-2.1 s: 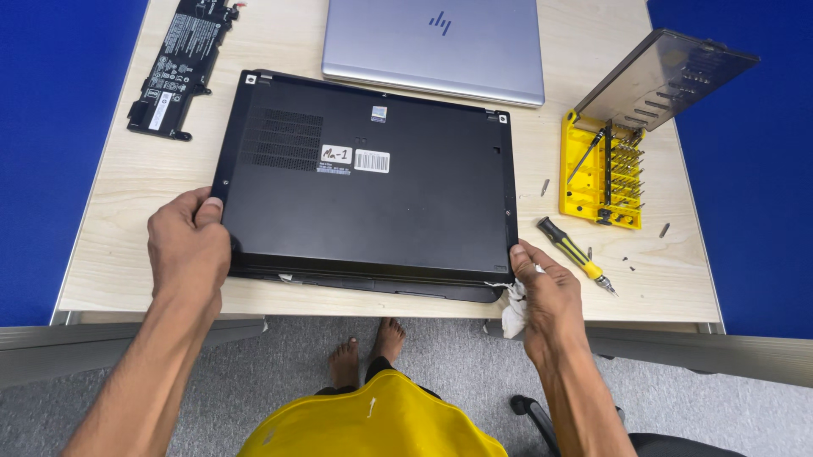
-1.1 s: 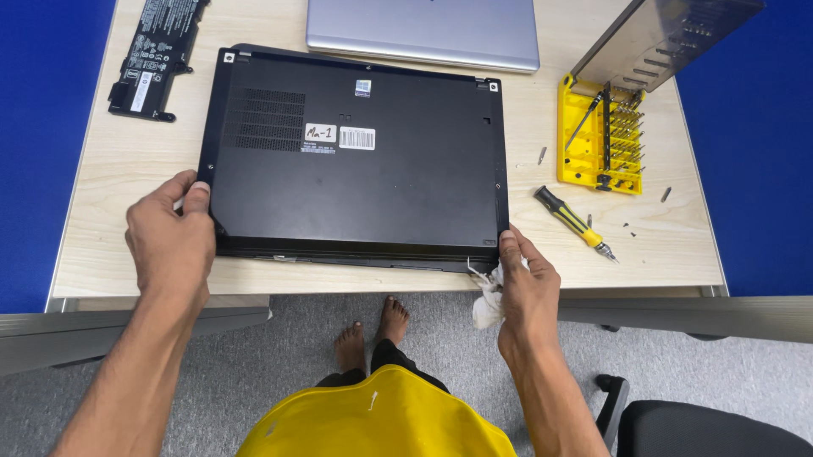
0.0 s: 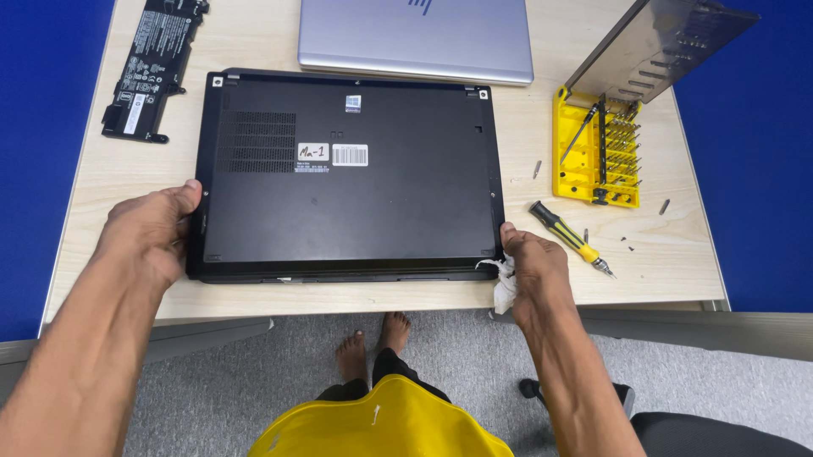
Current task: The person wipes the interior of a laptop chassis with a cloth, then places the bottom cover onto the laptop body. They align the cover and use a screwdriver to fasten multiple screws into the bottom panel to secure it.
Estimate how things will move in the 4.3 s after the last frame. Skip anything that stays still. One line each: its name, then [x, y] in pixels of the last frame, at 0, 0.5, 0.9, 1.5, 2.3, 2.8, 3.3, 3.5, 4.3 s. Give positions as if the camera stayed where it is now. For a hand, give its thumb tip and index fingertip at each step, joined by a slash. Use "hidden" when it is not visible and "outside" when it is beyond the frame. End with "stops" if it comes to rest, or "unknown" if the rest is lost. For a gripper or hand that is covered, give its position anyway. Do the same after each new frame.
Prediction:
crumpled white cloth: [504, 286] [512, 202] [490, 149] [476, 148] [500, 305] [495, 303] [486, 320] [483, 320] [503, 284]
left hand: [196, 184]/[203, 190] [192, 127]/[201, 131] [206, 94]/[205, 84] [204, 89]/[208, 90] [207, 269]/[219, 267] [210, 269]/[213, 266] [221, 262]/[207, 249] [226, 262]/[205, 249] [221, 232]/[221, 232]
right hand: [504, 226]/[496, 234] [513, 142]/[509, 144] [486, 99]/[483, 105] [479, 101]/[484, 101] [512, 243]/[499, 249] [519, 237]/[502, 243] [493, 250]/[512, 232] [491, 251]/[512, 235] [507, 229]/[498, 234]

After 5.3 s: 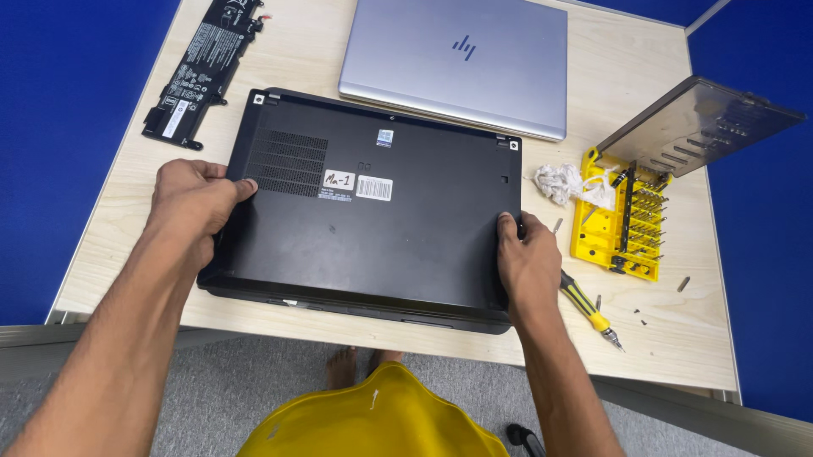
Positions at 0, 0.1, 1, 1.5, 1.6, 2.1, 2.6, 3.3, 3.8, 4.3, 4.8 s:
black laptop with bottom cover: [370, 207] [370, 205] [377, 190] [379, 190] [381, 196] [382, 197] [381, 205] [383, 239] [369, 233] [364, 227] [363, 221]
left hand: [248, 186]/[226, 181] [248, 185]/[225, 179] [240, 131]/[228, 155] [239, 108]/[246, 135] [237, 105]/[248, 133] [241, 79]/[251, 112] [251, 87]/[262, 112] [250, 91]/[281, 133] [228, 99]/[251, 141] [219, 108]/[242, 148] [267, 129]/[224, 132]
right hand: [505, 213]/[517, 215] [504, 214]/[512, 217] [533, 172]/[521, 173] [555, 153]/[528, 177] [552, 148]/[527, 174] [550, 138]/[540, 161] [546, 165]/[522, 172] [557, 146]/[523, 173] [535, 180]/[524, 210] [510, 156]/[494, 199] [509, 156]/[494, 200]

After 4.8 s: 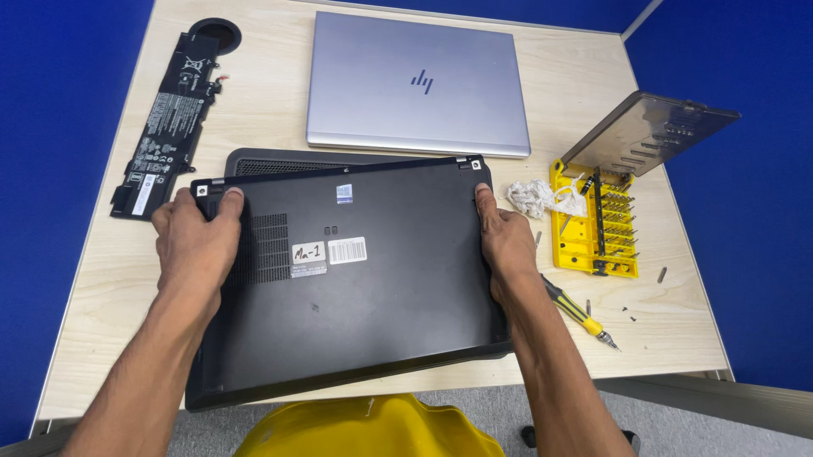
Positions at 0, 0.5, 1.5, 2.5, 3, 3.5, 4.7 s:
black laptop with bottom cover: [348, 269] [367, 261] [357, 245] [354, 261] [351, 257] [342, 260] [358, 282]
left hand: [238, 194]/[194, 199] [292, 176]/[229, 154] [459, 116]/[432, 158] [432, 130]/[402, 171] [432, 132]/[404, 174] [424, 151]/[404, 167] [218, 262]/[181, 259]
right hand: [483, 185]/[475, 226] [501, 181]/[491, 225] [491, 173]/[481, 235] [457, 149]/[462, 165] [468, 167]/[481, 173] [471, 251]/[478, 248] [465, 374]/[492, 316]

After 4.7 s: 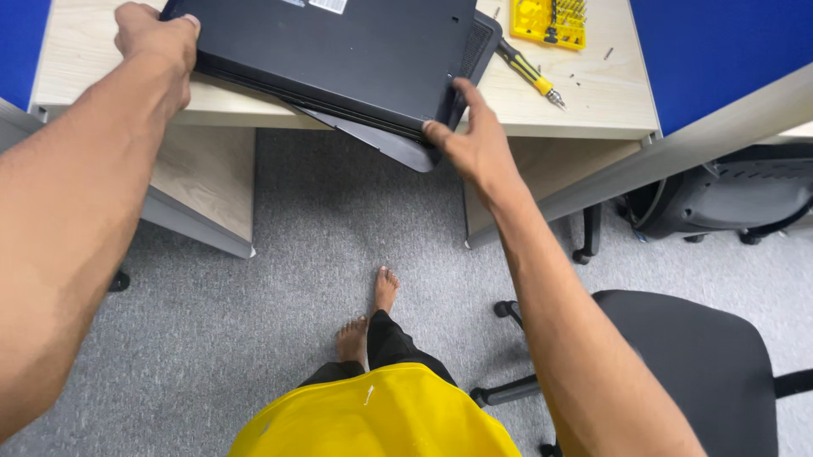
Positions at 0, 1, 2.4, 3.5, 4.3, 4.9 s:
black laptop with bottom cover: [330, 44] [303, 47] [338, 17] [354, 15] [346, 16] [327, 32]
dark mesh laptop cooling pad: [387, 142] [362, 128] [450, 125] [502, 30] outside outside
left hand: [195, 26]/[159, 23] [177, 50]/[158, 58] [406, 107]/[448, 69] [386, 114]/[425, 72] [401, 85]/[403, 46] outside
right hand: [430, 131]/[459, 82] [411, 159]/[441, 116] [444, 145]/[476, 127] [467, 78]/[485, 91] [461, 61]/[485, 76] [452, 38]/[480, 52]

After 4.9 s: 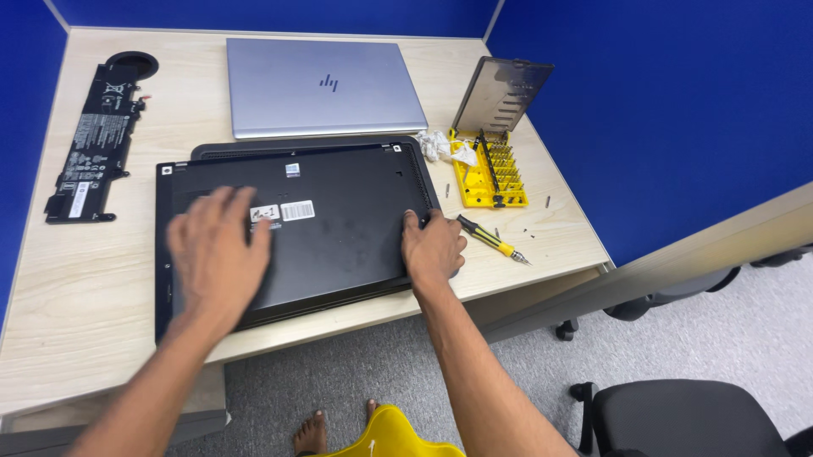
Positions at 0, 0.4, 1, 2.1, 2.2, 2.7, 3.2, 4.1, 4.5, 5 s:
black laptop with bottom cover: [297, 228] [295, 237] [301, 241] [286, 243] [286, 242] [285, 240] [289, 237] [303, 232] [309, 233] [302, 228]
left hand: [266, 223]/[242, 193] [182, 233]/[172, 232] [155, 219]/[179, 233] [150, 210]/[170, 242] [151, 209]/[169, 243] [151, 208]/[172, 243] [156, 204]/[168, 245] [167, 168]/[182, 203] [174, 162]/[191, 207] [164, 157]/[179, 201]
right hand: [408, 215]/[431, 215] [409, 209]/[433, 221] [425, 184]/[432, 215] [409, 186]/[423, 225] [409, 187]/[422, 226] [403, 187]/[419, 225] [407, 188]/[424, 224] [425, 163]/[419, 178] [429, 163]/[437, 203] [429, 158]/[429, 193]

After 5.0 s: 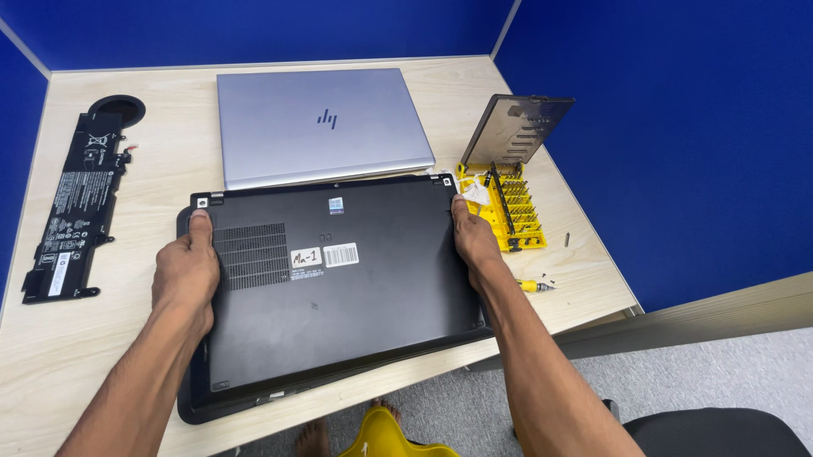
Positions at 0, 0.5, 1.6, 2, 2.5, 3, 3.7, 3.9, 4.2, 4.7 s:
black laptop with bottom cover: [338, 275] [334, 274] [328, 268] [328, 265] [329, 272] [328, 276] [320, 282] [323, 286] [329, 277] [337, 279]
left hand: [199, 216]/[217, 261] [197, 216]/[212, 252] [202, 221]/[202, 226] [203, 220]/[196, 222] [200, 250]/[189, 252] [196, 256]/[199, 266] [181, 277]/[184, 290] [193, 263]/[190, 276] [204, 251]/[198, 263] [227, 255]/[211, 237]
right hand: [458, 196]/[455, 227] [458, 198]/[455, 221] [443, 204]/[446, 211] [443, 205]/[445, 210] [442, 235]/[448, 230] [447, 257]/[465, 245] [439, 262]/[452, 248] [433, 246]/[444, 233] [440, 242]/[453, 231] [489, 279]/[486, 261]

